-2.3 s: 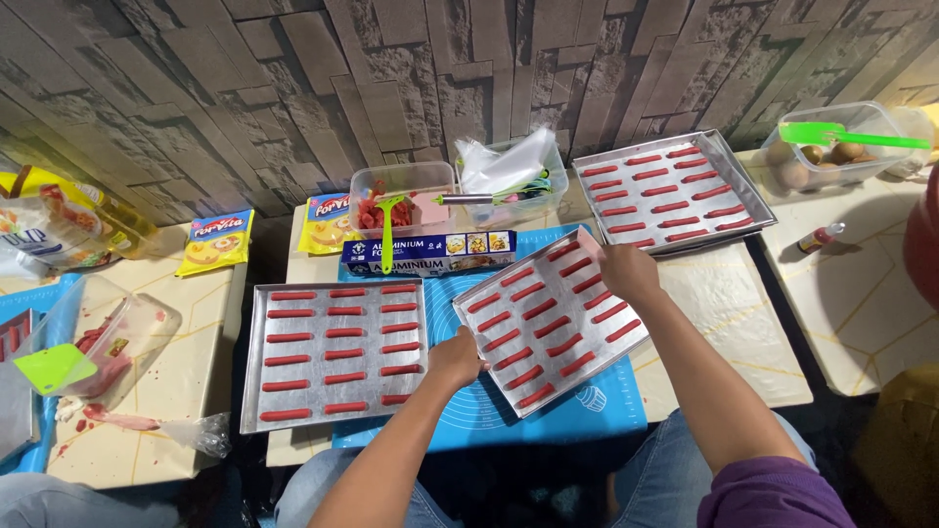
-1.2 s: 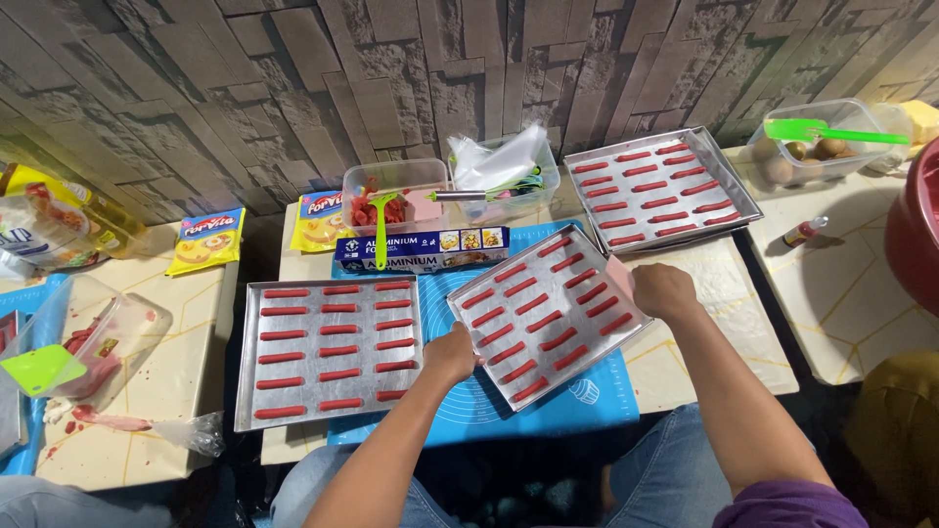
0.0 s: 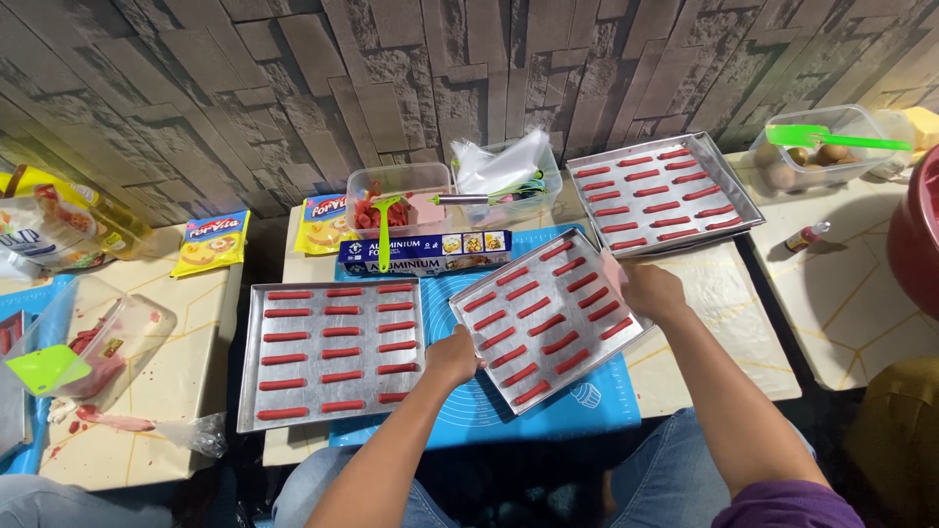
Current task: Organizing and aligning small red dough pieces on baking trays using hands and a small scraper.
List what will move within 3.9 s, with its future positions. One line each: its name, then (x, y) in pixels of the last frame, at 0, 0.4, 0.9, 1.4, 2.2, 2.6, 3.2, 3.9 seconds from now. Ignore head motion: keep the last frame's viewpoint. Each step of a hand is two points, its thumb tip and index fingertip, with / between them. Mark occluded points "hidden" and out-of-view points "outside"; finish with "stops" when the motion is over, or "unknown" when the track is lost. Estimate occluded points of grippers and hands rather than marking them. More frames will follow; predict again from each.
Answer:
small pink dough scraper: (612, 273) (601, 270) (596, 246) (586, 241) (609, 265) (607, 274) (611, 279) (580, 288)
right hand: (617, 283)/(622, 273) (607, 278)/(606, 265) (600, 263)/(610, 263) (595, 260)/(602, 258) (617, 276)/(624, 268) (619, 288)/(623, 282) (621, 297)/(625, 290) (586, 298)/(594, 288)

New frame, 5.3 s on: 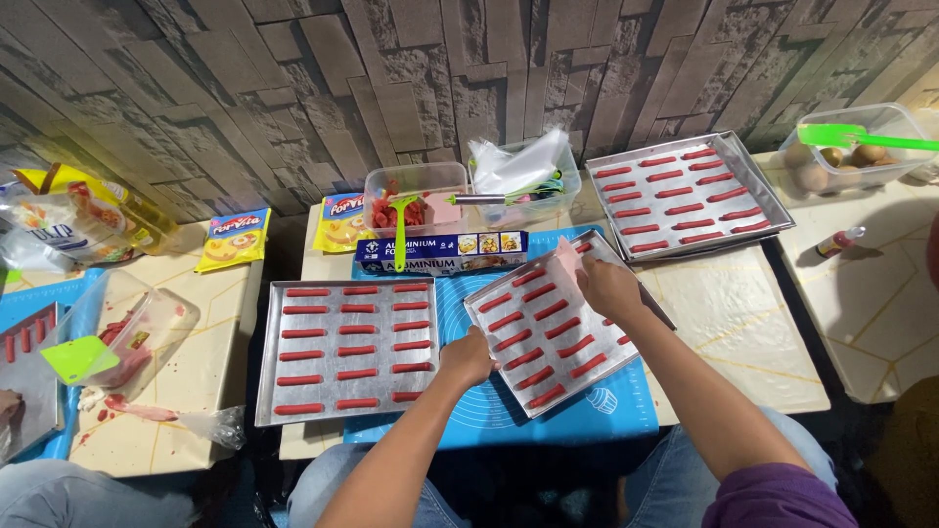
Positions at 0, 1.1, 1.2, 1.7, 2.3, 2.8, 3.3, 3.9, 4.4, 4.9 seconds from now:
metal baking tray with red dough strips: (563, 323) (567, 324) (567, 325) (555, 331) (545, 336) stops
small pink dough scraper: (566, 270) (617, 258) (613, 263) (614, 272) (581, 302) (569, 314) (589, 294) (577, 288) (578, 285) (573, 274)
left hand: (512, 363)/(484, 340) (511, 365)/(482, 342) (511, 364)/(482, 341) (496, 354)/(471, 314) (458, 352)/(453, 321) stops
right hand: (575, 274)/(586, 271) (621, 267)/(628, 266) (618, 278)/(622, 273) (638, 286)/(635, 269) (602, 306)/(595, 300) (591, 315)/(581, 310) (592, 298)/(582, 292) (598, 289)/(589, 284) (596, 281)/(586, 276) (596, 275)/(588, 271)

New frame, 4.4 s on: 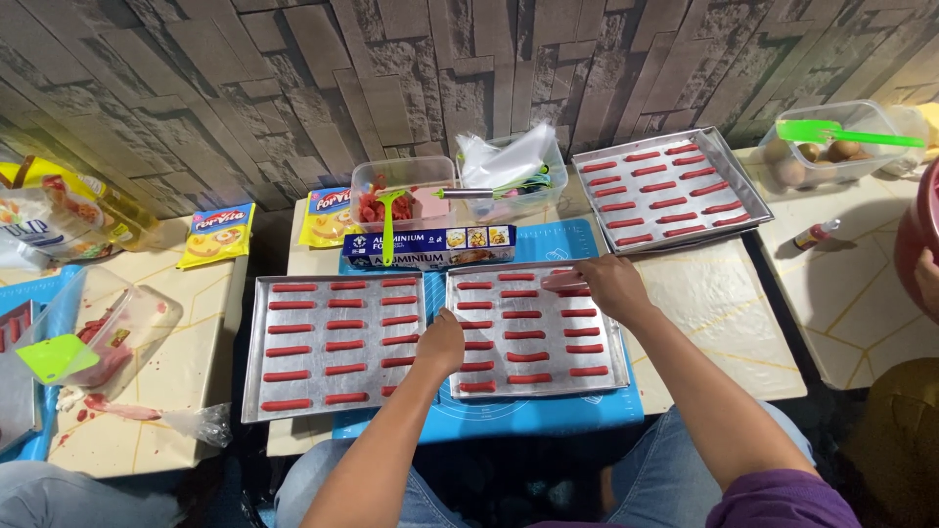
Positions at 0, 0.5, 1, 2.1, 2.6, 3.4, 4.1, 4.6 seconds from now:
small pink dough scraper: (565, 279) (560, 269) (538, 276) (532, 280) (526, 313) (567, 305) (554, 321) (529, 335)
right hand: (583, 275)/(573, 270) (583, 269)/(574, 265) (560, 283)/(558, 275) (556, 283)/(548, 280) (547, 315)/(540, 310) (585, 303)/(579, 301) (574, 322)/(568, 318) (551, 338)/(541, 336)

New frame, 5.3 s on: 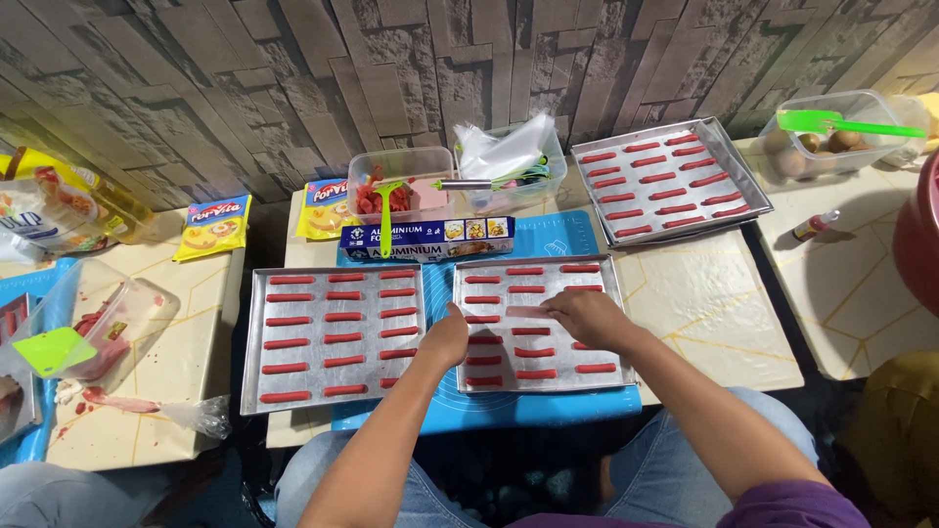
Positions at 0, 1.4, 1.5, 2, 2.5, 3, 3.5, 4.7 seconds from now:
metal baking tray with red dough strips: (540, 323) (540, 324) (540, 324) (542, 323) (541, 322) (541, 322) (541, 321) (524, 306)
small pink dough scraper: (530, 312) (513, 328) (508, 333) (487, 332) (483, 327) (484, 342) (518, 313) (562, 295)
left hand: (455, 351)/(451, 309) (454, 352)/(452, 308) (459, 355)/(454, 309) (454, 355)/(454, 309) (437, 342)/(446, 306) (430, 336)/(441, 310) (460, 322)/(448, 315) (439, 322)/(427, 296)
right hand: (551, 315)/(543, 311) (536, 334)/(527, 328) (528, 337)/(523, 332) (506, 336)/(503, 330) (509, 335)/(502, 333) (503, 342)/(499, 340) (542, 314)/(533, 309) (585, 294)/(574, 288)

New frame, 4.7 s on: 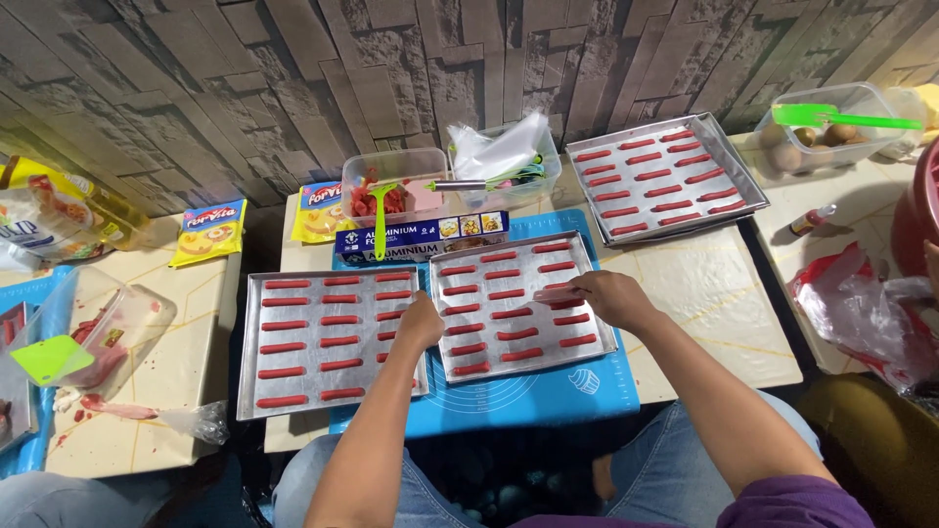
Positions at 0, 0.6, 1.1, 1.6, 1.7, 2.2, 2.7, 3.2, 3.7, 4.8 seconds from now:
small pink dough scraper: (558, 295) (558, 297) (561, 309) (563, 315) (563, 315) (557, 318) (512, 328) (510, 336) (516, 338) (511, 353)
right hand: (580, 293)/(570, 287) (583, 293)/(572, 293) (585, 304)/(573, 303) (588, 313)/(574, 310) (588, 313)/(574, 310) (583, 314)/(569, 310) (533, 326)/(525, 327) (534, 332)/(520, 332) (532, 337)/(518, 333) (541, 349)/(523, 349)

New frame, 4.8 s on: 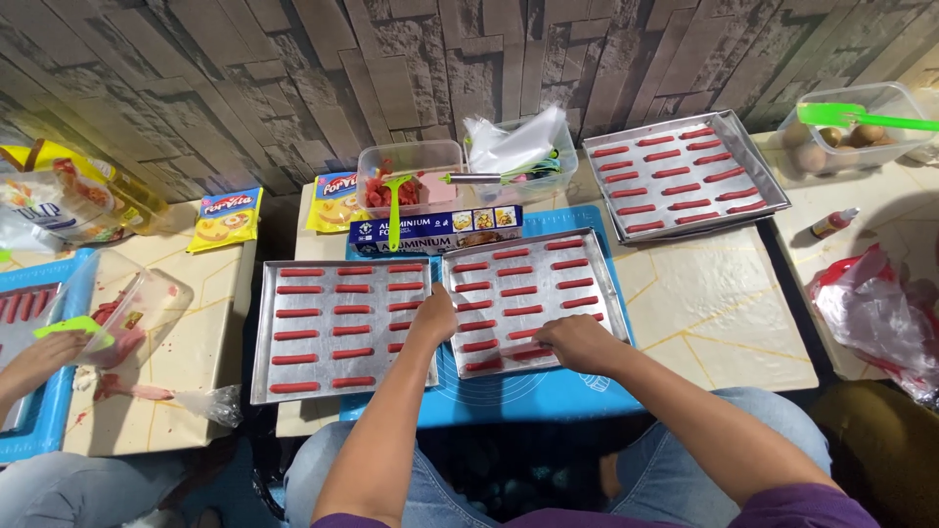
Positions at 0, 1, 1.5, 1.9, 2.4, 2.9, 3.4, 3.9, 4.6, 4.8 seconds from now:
small pink dough scraper: (522, 348) (486, 358) (568, 313) (582, 327) (587, 334) (588, 334) (582, 318) (581, 311) stops
right hand: (553, 344)/(535, 344) (505, 348)/(498, 349) (596, 313)/(580, 310) (609, 324)/(596, 326) (616, 335)/(603, 333) (616, 333)/(602, 333) (612, 315)/(600, 319) (610, 313)/(595, 310) (611, 310)/(592, 307) (608, 304)/(590, 304)

